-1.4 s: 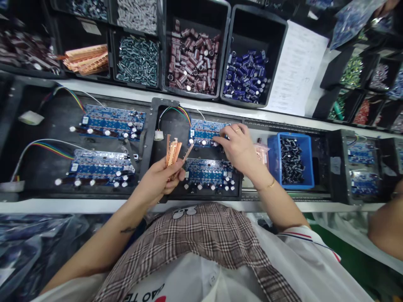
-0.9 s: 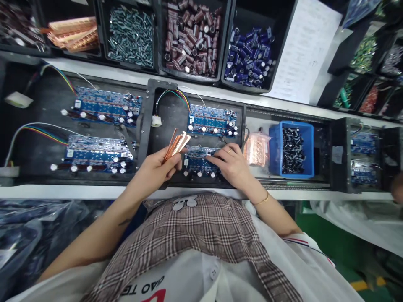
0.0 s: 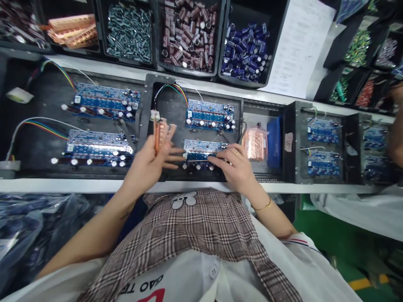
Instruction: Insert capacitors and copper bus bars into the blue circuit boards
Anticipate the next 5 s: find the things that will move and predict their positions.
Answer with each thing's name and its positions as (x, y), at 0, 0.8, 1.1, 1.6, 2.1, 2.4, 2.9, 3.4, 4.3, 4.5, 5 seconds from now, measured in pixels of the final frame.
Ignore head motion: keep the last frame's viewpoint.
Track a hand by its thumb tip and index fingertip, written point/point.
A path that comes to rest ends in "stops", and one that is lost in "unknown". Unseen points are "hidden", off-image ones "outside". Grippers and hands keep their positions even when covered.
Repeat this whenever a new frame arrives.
bunch of copper bus bars: (163, 136) (197, 141) (215, 147) (274, 155) (284, 157) (273, 138) (276, 120) (276, 126) (290, 147) (277, 133) (277, 144)
copper bus bar: hidden (216, 153) (279, 147) (282, 162) (294, 120) (288, 119) (301, 123) (289, 125) (293, 126) stops
copper bus bar: hidden hidden hidden hidden hidden hidden hidden hidden (300, 142) (298, 156) (285, 154)
left hand: (177, 146)/(175, 140) (204, 149)/(202, 151) (229, 150)/(223, 152) (280, 162)/(272, 164) (285, 161)/(279, 164) (281, 146)/(275, 149) (285, 130)/(278, 132) (280, 135)/(273, 136) (301, 150)/(296, 157) (291, 146)/(281, 141) (283, 151)/(276, 152)
right hand: (218, 163)/(206, 161) (218, 160)/(216, 144) (286, 161)/(280, 156) (287, 157)/(279, 154) (300, 120)/(290, 120) (295, 119)/(285, 121) (316, 127)/(305, 128) (299, 127)/(291, 128) (314, 156)/(303, 153) (312, 158)/(300, 157) (299, 156)/(289, 155)

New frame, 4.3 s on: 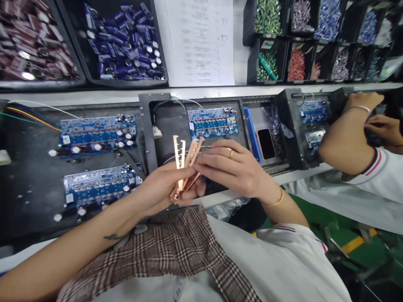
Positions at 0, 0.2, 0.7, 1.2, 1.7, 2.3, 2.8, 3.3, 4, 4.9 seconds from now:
bunch of copper bus bars: (186, 164) (176, 147) (189, 157) (200, 167) (180, 160) (40, 113) outside hidden hidden hidden
copper bus bar: (196, 155) (217, 166) (217, 161) hidden hidden hidden hidden hidden hidden hidden
black tray with two blue circuit boards: (198, 143) (198, 143) (198, 143) (198, 143) (198, 143) (198, 156) (190, 155) (133, 170) (44, 185) (56, 170)
left hand: (200, 166)/(201, 174) (193, 160)/(193, 152) (194, 165)/(194, 166) (204, 174)/(203, 172) (190, 166)/(189, 165) (8, 104)/(65, 132) outside outside outside (144, 51)/(147, 45)
right hand: (215, 170)/(198, 171) (233, 165)/(219, 167) (232, 159)/(221, 161) (227, 169)/(220, 167) (218, 175)/(209, 174) (179, 201)/(165, 186) (154, 211)/(146, 207) (35, 249)/(31, 246) outside (131, 79)/(123, 69)

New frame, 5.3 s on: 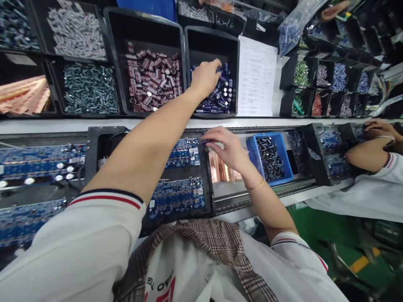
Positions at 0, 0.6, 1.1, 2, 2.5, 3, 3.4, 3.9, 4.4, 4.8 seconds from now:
handful of blue capacitors: (213, 75) (168, 194) (172, 197) (178, 197) (177, 199) (174, 197) (173, 194) (178, 207) (167, 237) (166, 229)
blue capacitor: (204, 141) (191, 154) (191, 153) (193, 152) (193, 152) (193, 152) (193, 152) (193, 152) (193, 152) hidden
blue capacitor: hidden hidden hidden hidden (180, 178) (195, 157) (191, 166) (198, 170) (198, 161) (197, 162)
left hand: (220, 74)/(221, 68) (182, 173)/(181, 175) (184, 177)/(185, 178) (184, 174)/(187, 189) (185, 173)/(192, 184) (186, 182)/(195, 181) (186, 179)/(191, 178) (189, 190)/(195, 191) (182, 210)/(178, 222) (178, 210)/(180, 208)
right hand: (209, 142)/(203, 140) (195, 155)/(189, 152) (194, 155)/(190, 153) (196, 163)/(191, 161) (192, 178)/(180, 171) (198, 157)/(196, 156) (194, 172)/(189, 167) (203, 173)/(203, 166) (201, 162)/(205, 158) (200, 163)/(205, 161)

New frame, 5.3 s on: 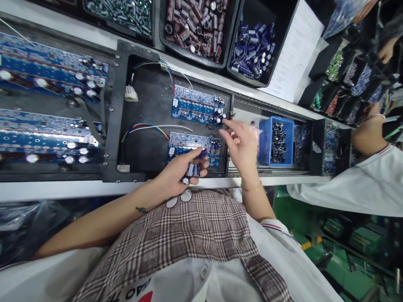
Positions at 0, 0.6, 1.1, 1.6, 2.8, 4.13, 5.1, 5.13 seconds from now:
handful of blue capacitors: (193, 170) (198, 189) (200, 187) (196, 187) (199, 190) hidden hidden hidden
blue capacitor: (203, 154) (213, 153) (213, 162) stops
handful of brown capacitors: hidden hidden hidden hidden hidden (194, 18) (207, 47) (208, 48)
left hand: (206, 150)/(207, 159) (210, 177)/(216, 176) (212, 170)/(216, 180) (212, 172)/(210, 180) (213, 177)/(218, 173) (228, 52)/(209, 13) unknown
right hand: (221, 135)/(218, 126) (217, 157)/(211, 153) (218, 170)/(214, 164) (216, 166)/(215, 160) (225, 160)/(218, 157) (232, 167)/(229, 161) (226, 168)/(224, 164) (226, 168)/(224, 164)

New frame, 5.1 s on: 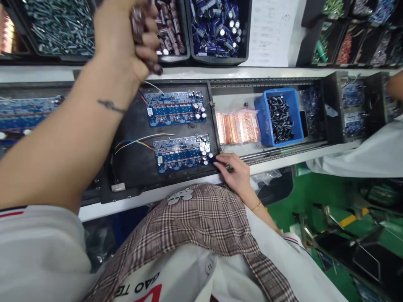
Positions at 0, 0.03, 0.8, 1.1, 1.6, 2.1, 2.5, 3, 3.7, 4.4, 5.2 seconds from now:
handful of brown capacitors: (145, 44) (146, 45) (162, 181) (169, 182) (152, 162) (157, 162) (140, 169) (149, 165) (148, 174) (177, 198) (165, 206)
brown capacitor: hidden hidden (191, 123) (178, 118) (177, 119) hidden hidden hidden hidden (180, 119) (180, 119)
brown capacitor: hidden hidden hidden hidden hidden hidden hidden (141, 128) (148, 124) (150, 121) (150, 121)
right hand: (218, 164)/(215, 160) (217, 164)/(214, 160) (190, 130)/(181, 126) (183, 116)/(177, 118) (182, 118)/(173, 120) (164, 121)/(161, 123) (162, 121)/(161, 121) (144, 131)/(141, 130) (146, 122)/(149, 122) (191, 168)/(188, 167) (178, 187)/(169, 181)

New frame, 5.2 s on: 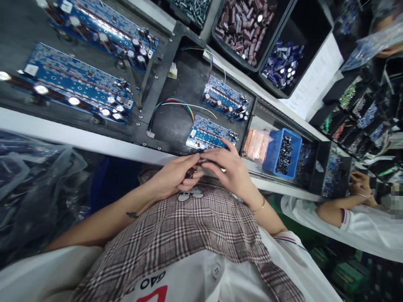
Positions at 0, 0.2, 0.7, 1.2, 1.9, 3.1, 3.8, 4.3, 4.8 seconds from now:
black tray with two blue circuit boards: (332, 170) (332, 170) (332, 170) (332, 170) (332, 170) (299, 154) (283, 147) (245, 124) (240, 114)
handful of brown capacitors: (191, 171) (199, 166) (191, 161) hidden hidden hidden hidden hidden hidden
brown capacitor: (201, 159) (204, 145) (201, 145) hidden hidden hidden hidden hidden hidden
handful of brown capacitors: hidden hidden hidden hidden hidden (247, 29) (258, 28) (247, 69) (236, 114)
left hand: (202, 157)/(204, 166) (201, 162)/(207, 161) (198, 162)/(198, 163) (190, 162)/(195, 158) (196, 148)/(199, 154) (257, 52)/(252, 35) (270, 33)/(270, 27) unknown
right hand: (209, 160)/(203, 151) (209, 149)/(204, 146) (204, 150)/(202, 145) (196, 146)/(191, 144) (204, 144)/(198, 132) (271, 165)/(272, 167) (243, 157)/(245, 162) (226, 121)/(220, 120) (269, 105)/(265, 101)

